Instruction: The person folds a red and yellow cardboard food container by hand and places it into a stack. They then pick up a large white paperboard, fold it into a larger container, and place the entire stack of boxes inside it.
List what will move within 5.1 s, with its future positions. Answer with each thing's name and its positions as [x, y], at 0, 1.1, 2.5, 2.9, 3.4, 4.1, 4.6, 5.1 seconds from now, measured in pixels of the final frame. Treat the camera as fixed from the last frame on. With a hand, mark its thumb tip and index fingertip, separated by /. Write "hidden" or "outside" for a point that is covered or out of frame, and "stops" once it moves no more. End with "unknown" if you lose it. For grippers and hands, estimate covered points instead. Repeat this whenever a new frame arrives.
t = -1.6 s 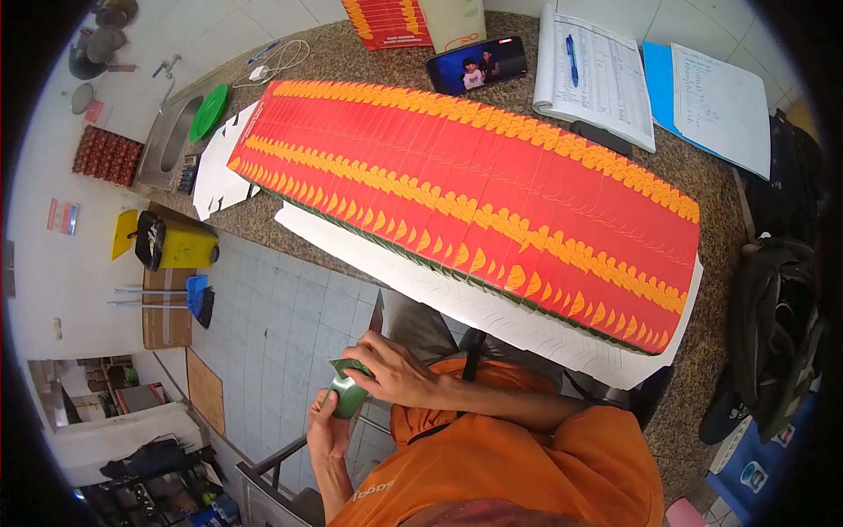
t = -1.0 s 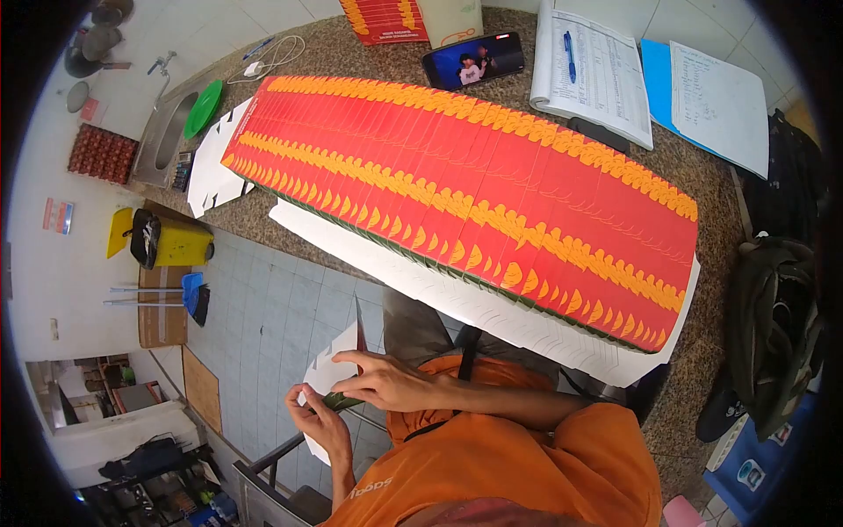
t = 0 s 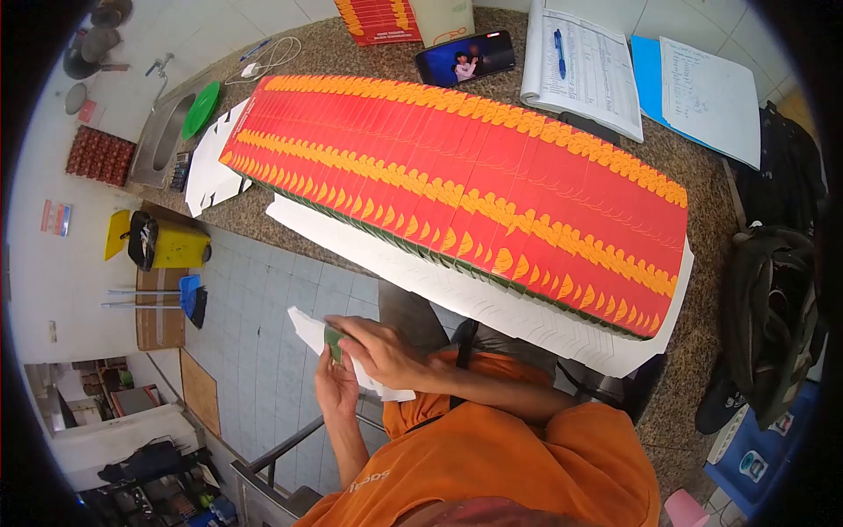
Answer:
red and yellow cardboard food box: [335, 348] [341, 346] [329, 411] [350, 409] [343, 399] [329, 384] [373, 412] [452, 321]
left hand: [321, 346]/[327, 336] [318, 369]/[324, 356] [298, 360]/[316, 345] [304, 338]/[325, 328] [314, 336]/[326, 326] [279, 382]/[276, 347] [328, 390]/[310, 357] [304, 311]/[272, 252]
right hand: [345, 339]/[335, 315] [334, 335]/[324, 310] [356, 347]/[349, 342] [357, 357]/[356, 351] [352, 340]/[345, 336] [373, 373]/[356, 337] [404, 392]/[371, 359] [658, 380]/[642, 321]

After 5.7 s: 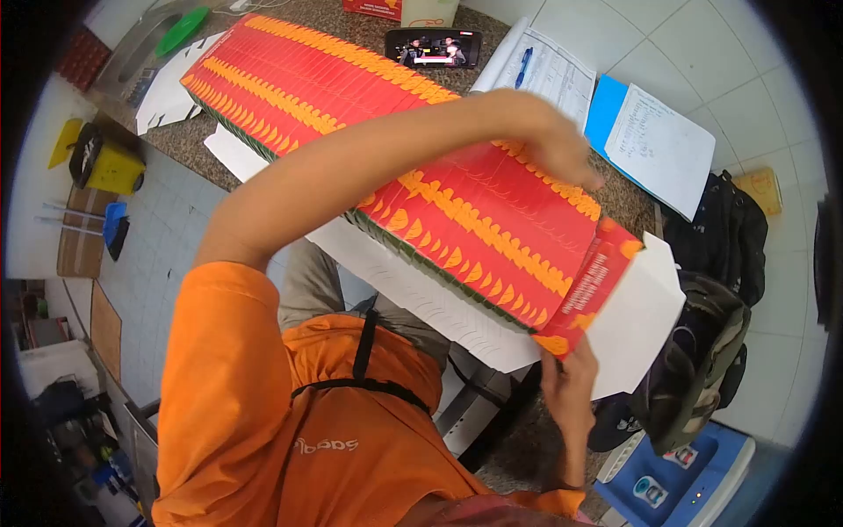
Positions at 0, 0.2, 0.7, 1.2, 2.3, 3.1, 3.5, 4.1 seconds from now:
red and yellow cardboard food box: [613, 300] [603, 292] [593, 295] [593, 309] [572, 348] [582, 303] [573, 290] [568, 294]
long stack of nested red and yellow boxes: [408, 178] [408, 178] [408, 178] [408, 178] [408, 178] [406, 180] [424, 189] [417, 189]
left hand: [600, 186]/[565, 172] [583, 194]/[541, 182] [588, 193]/[537, 177] [588, 194]/[533, 177] [587, 193]/[534, 174] [586, 189]/[536, 174] [517, 321]/[579, 251] [510, 322]/[574, 267]
right hand: [548, 347]/[546, 329] [541, 337]/[538, 318] [529, 335]/[527, 319] [543, 344]/[544, 309] [574, 242]/[574, 226] [614, 195]/[562, 174] [597, 290]/[544, 265] [578, 298]/[540, 260]

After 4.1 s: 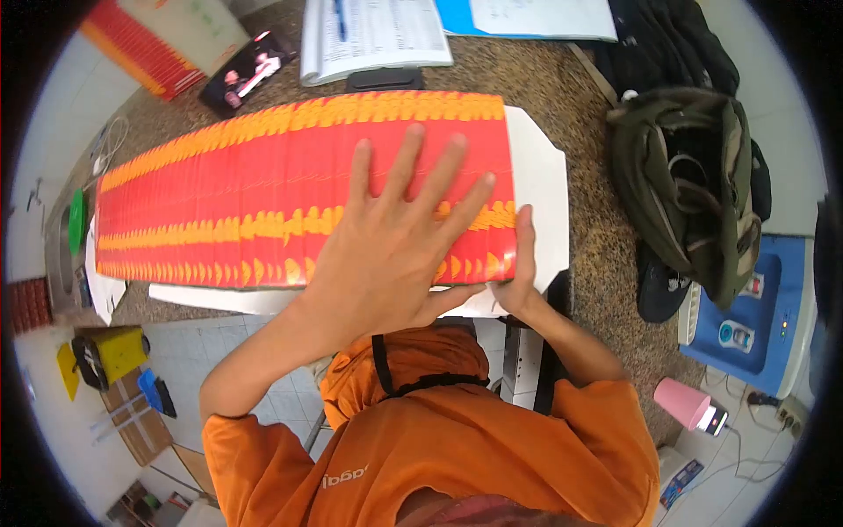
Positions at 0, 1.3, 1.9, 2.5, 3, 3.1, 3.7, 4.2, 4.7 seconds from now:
red and yellow cardboard food box: [535, 191] [544, 228] stops
red and yellow cardboard food box: [103, 287] [121, 322] [282, 421] [276, 404] [289, 403] [291, 402] [305, 408] [316, 409] [311, 404]
long stack of nested red and yellow boxes: [316, 204] [278, 208] stops
left hand: [464, 285]/[491, 186] [141, 359]/[136, 352] [268, 433]/[270, 421] [271, 412]/[267, 398] [284, 408]/[291, 393] [287, 409]/[294, 394] [304, 412]/[301, 396] [321, 415]/[322, 407] [333, 432]/[333, 417]
right hand: [528, 208]/[468, 190] [221, 440]/[238, 420] [249, 425]/[236, 412] [265, 405]/[250, 401] [276, 403]/[258, 401] [278, 403]/[260, 401] [291, 403]/[274, 399] [306, 410]/[290, 405] [323, 425]/[303, 422]

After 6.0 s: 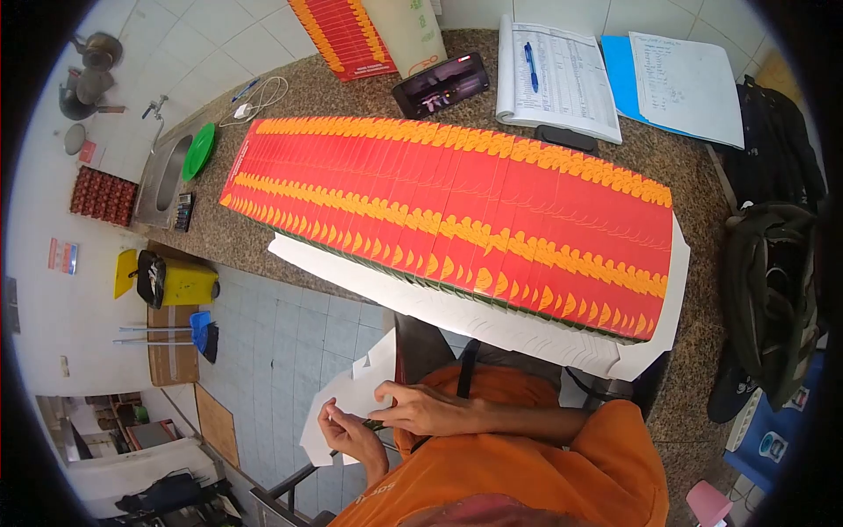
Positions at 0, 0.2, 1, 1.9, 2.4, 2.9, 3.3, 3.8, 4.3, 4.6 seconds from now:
red and yellow cardboard food box: [350, 402] [350, 405] [339, 352] [327, 360] [336, 371] [337, 362] [322, 360] [301, 399] [348, 438] [350, 429]
left hand: [330, 408]/[336, 400] [318, 423]/[326, 411] [313, 346]/[312, 336] [308, 364]/[323, 351] [327, 386]/[321, 372] [323, 387]/[325, 373] [278, 405]/[272, 389] [299, 376]/[312, 361] [303, 373]/[320, 360] [317, 364]/[337, 354]
right hand: [387, 422]/[373, 415] [376, 397]/[372, 367] [371, 329]/[359, 314] [342, 382]/[339, 364] [333, 354]/[320, 334] [330, 359]/[324, 338] [342, 404]/[330, 389] [352, 385]/[341, 377] [354, 385]/[356, 382] [363, 380]/[361, 379]

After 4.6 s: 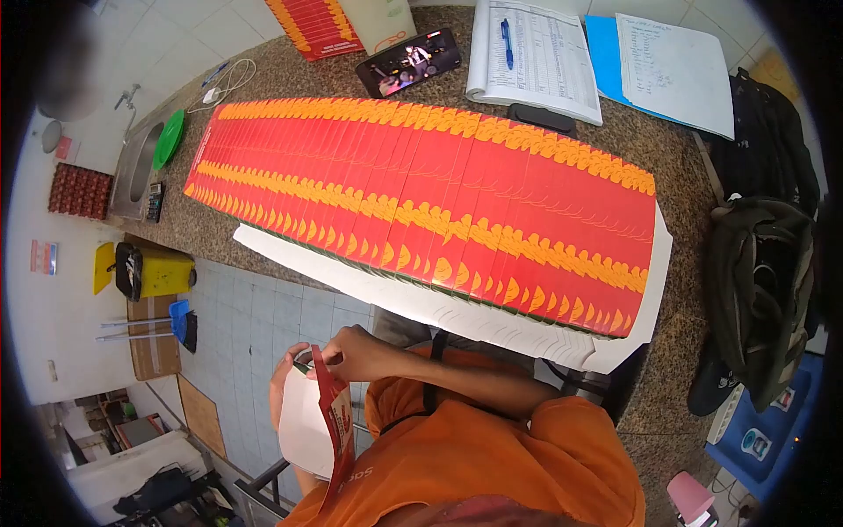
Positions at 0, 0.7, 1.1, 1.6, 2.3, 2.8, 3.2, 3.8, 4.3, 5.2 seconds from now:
red and yellow cardboard food box: [319, 422] [292, 365] [307, 421] [402, 348] [687, 273] [670, 271] [655, 294] [656, 290] [659, 290] hidden
long stack of nested red and yellow boxes: [432, 211] [432, 211] [432, 211] [432, 211] [432, 211] [432, 211] [432, 211] [432, 211] [450, 210] [389, 213]
left hand: [284, 355]/[305, 343] [247, 391]/[250, 358] [283, 411]/[251, 368] [151, 302]/[163, 231] [642, 177]/[589, 166] [643, 179]/[583, 161] [643, 179]/[582, 162] [645, 176]/[577, 155] [648, 173]/[600, 152] [183, 161]/[162, 161]
right hand: [329, 371]/[328, 370] [323, 371]/[320, 325] [331, 412]/[305, 388] [600, 414]/[607, 363] [640, 333]/[642, 307] [617, 340]/[609, 319] [665, 272]/[674, 225] [634, 220]/[620, 203] [679, 157]/[606, 143] [674, 287]/[634, 256]

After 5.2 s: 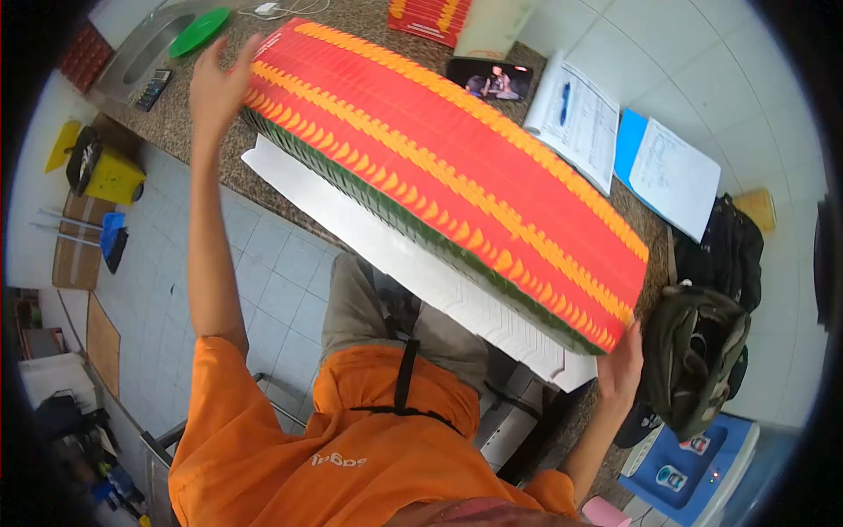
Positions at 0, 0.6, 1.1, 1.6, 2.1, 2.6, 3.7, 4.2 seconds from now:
long stack of nested red and yellow boxes: [441, 198] [409, 184] [504, 82] outside hidden hidden hidden outside
left hand: [261, 44]/[229, 33] [229, 87]/[242, 97] [162, 133]/[192, 114] [222, 10]/[279, 15] unknown
right hand: [645, 323]/[617, 297] [598, 323]/[604, 307] unknown

